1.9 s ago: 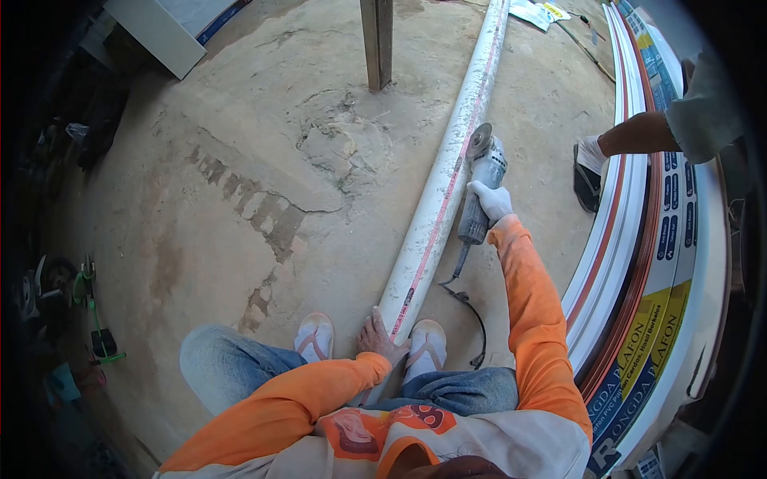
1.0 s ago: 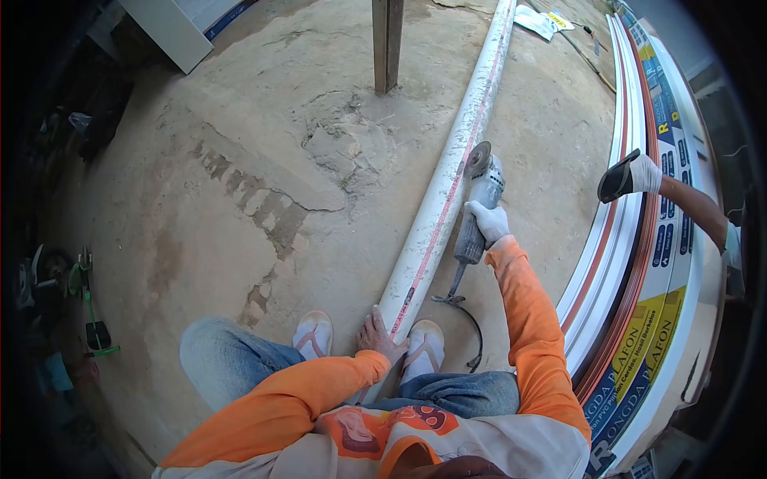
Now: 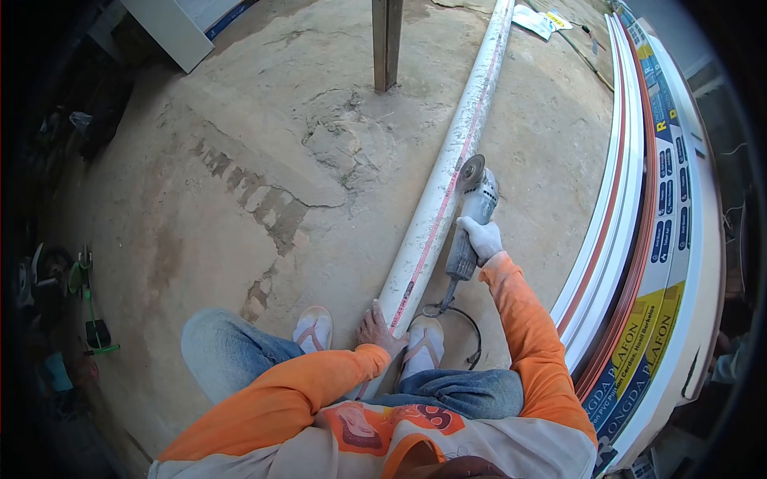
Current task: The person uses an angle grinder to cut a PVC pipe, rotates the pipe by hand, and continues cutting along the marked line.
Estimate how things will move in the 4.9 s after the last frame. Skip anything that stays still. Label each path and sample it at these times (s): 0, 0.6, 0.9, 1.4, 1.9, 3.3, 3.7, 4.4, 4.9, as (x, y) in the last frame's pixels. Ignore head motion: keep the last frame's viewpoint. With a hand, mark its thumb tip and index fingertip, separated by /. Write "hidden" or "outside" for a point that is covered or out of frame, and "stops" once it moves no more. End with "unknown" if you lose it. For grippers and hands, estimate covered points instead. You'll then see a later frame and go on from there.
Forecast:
corded angle grinder: (473, 216) (470, 223) (468, 230) (465, 239) (464, 249) (515, 163) (503, 131) (497, 127) (495, 128)
white PVC pipe with red stripe: (441, 192) (440, 195) (439, 196) (437, 197) (436, 196) (449, 175) (451, 167) stops
left hand: (405, 332)/(373, 297) (405, 333)/(374, 297) (404, 332)/(374, 297) (404, 333)/(374, 297) (404, 332)/(373, 297) (412, 305)/(379, 266) stops
right hand: (461, 216)/(464, 221) (457, 225)/(458, 229) (455, 233)/(458, 237) (453, 242)/(455, 245) (449, 253)/(452, 255) (506, 160)/(507, 168) (493, 126)/(497, 138) stops

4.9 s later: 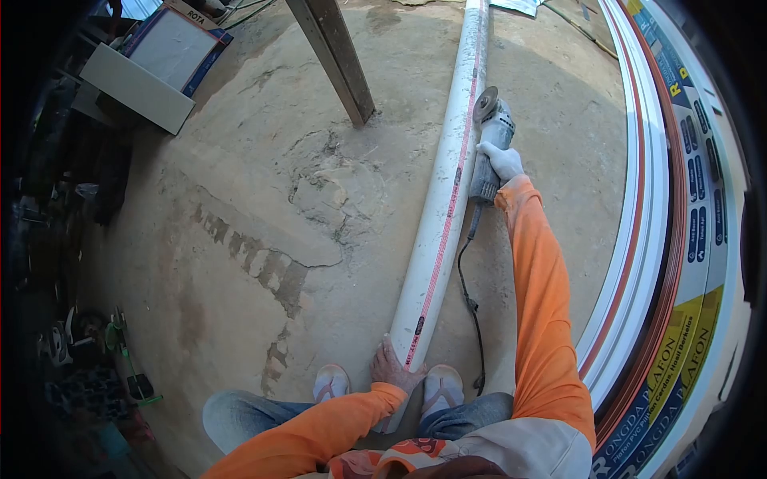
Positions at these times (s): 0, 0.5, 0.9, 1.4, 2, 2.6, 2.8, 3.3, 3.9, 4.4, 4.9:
corded angle grinder: (493, 145) (492, 148) (491, 154) (490, 160) (491, 166) (490, 173) (490, 177) (490, 185) (489, 187) (491, 171) (491, 160)
right hand: (482, 143)/(491, 154) (480, 149)/(493, 158) (478, 155)/(492, 163) (477, 159)/(491, 168) (478, 168)/(491, 175) (478, 175)/(489, 183) (478, 179)/(488, 186) (476, 187)/(489, 194) (475, 188)/(485, 194) (478, 173)/(490, 180) (478, 161)/(490, 169)

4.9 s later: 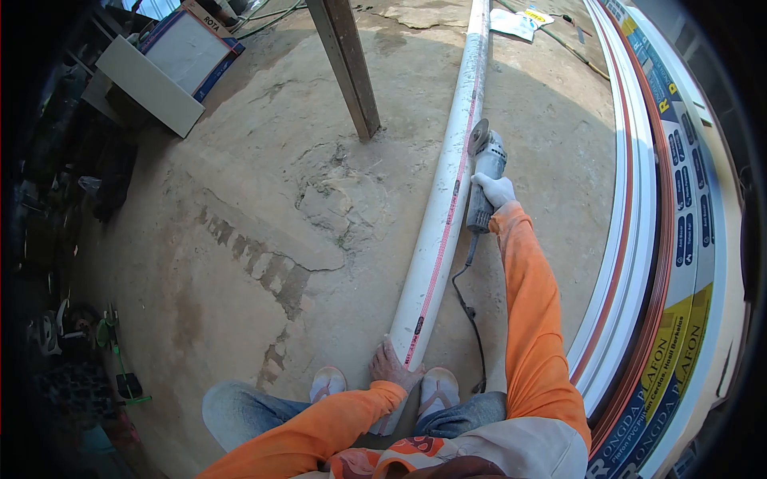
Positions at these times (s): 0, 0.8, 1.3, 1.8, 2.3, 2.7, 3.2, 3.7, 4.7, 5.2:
corded angle grinder: (487, 174) (484, 199) (484, 205) (483, 210) (484, 216) (484, 221) (483, 225) (481, 230) (479, 248) (510, 230)
right hand: (475, 174)/(486, 182) (472, 201)/(481, 206) (472, 207)/(482, 212) (471, 212)/(480, 217) (471, 218)/(479, 223) (471, 223)/(479, 227) (470, 227)/(478, 232) (468, 232)/(475, 239) (467, 249)/(472, 252) (500, 227)/(502, 228)

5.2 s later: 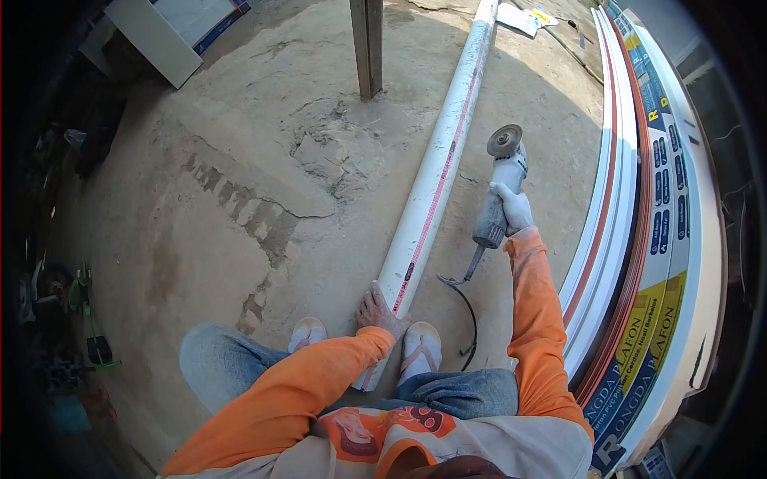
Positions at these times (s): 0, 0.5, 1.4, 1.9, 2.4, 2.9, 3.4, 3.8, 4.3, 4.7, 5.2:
corded angle grinder: (502, 187) (510, 190) (517, 192) (521, 200) (522, 201) (629, 222) (643, 454) outside (707, 392) hidden (737, 221)
left hand: (405, 315)/(373, 279) (405, 313)/(374, 279) (417, 256)/(398, 224) (428, 319)/(437, 291) (274, 229)/(271, 205) (151, 294)/(147, 291) unknown
right hand: (493, 181)/(494, 185) (506, 182)/(505, 184) (522, 185)/(503, 189) (529, 189)/(506, 191) (529, 190)/(507, 193) (635, 219)/(606, 223) (646, 457)/(638, 448) outside unknown

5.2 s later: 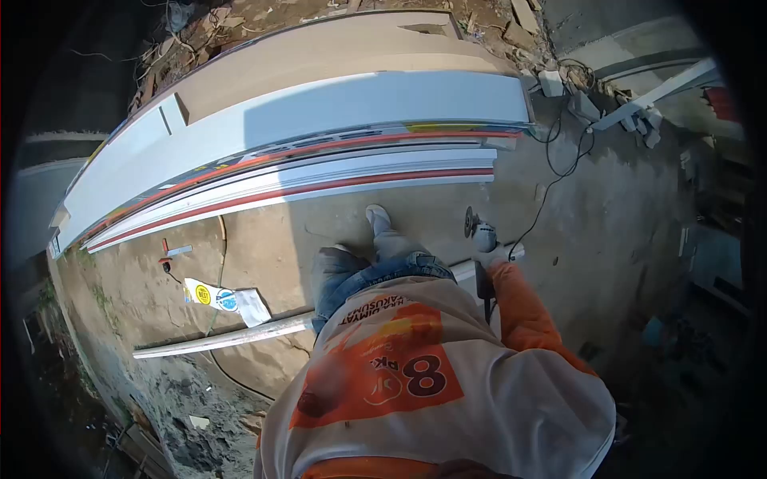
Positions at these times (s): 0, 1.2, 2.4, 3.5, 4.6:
corded angle grinder: (483, 242) (462, 364) (500, 275) (499, 266) (478, 283)
white PVC pipe with red stripe: (288, 326) (288, 326) (288, 326) (434, 276) (469, 270)
left hand: (332, 329)/(333, 328) (399, 274)/(407, 274) (475, 274)/(486, 269) (483, 268)/(489, 265) (459, 281)/(470, 279)
right hand: (473, 252)/(491, 240) (465, 361)/(465, 365) (496, 270)/(497, 278) (428, 277)/(434, 284) (483, 293)/(485, 284)

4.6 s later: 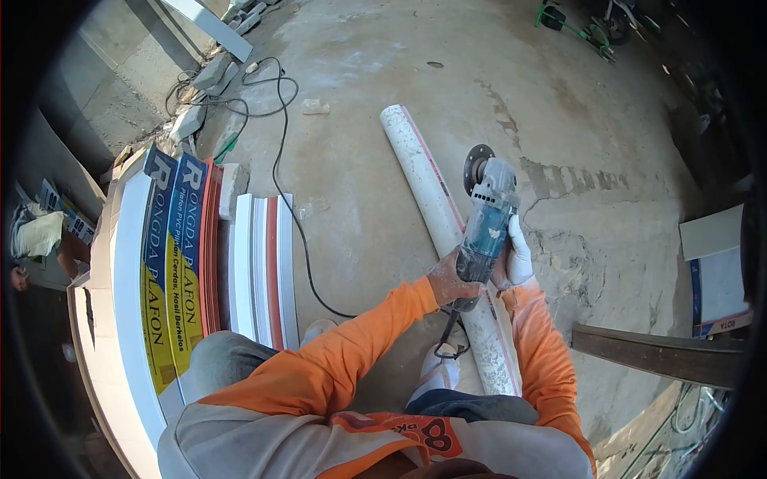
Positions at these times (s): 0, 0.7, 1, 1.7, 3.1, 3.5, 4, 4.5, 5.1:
corded angle grinder: (487, 225) (490, 236) (490, 231) (492, 221) (432, 111) (430, 112) (428, 114) (428, 115) (432, 120)
white PVC pipe with red stripe: (461, 257) (461, 257) (461, 257) (461, 257) (440, 207) stops
left hand: (482, 284)/(477, 243) (488, 298)/(489, 256) (489, 294)/(480, 255) (498, 291)/(472, 264) (472, 256)/(426, 233) stops
right hand: (515, 211)/(488, 204) (523, 223)/(495, 221) (516, 220)/(489, 222) (477, 226)/(482, 225) (427, 120)/(438, 118) (424, 121)/(435, 122) (422, 123)/(434, 123) (421, 124)/(434, 123) (425, 129)/(436, 130)

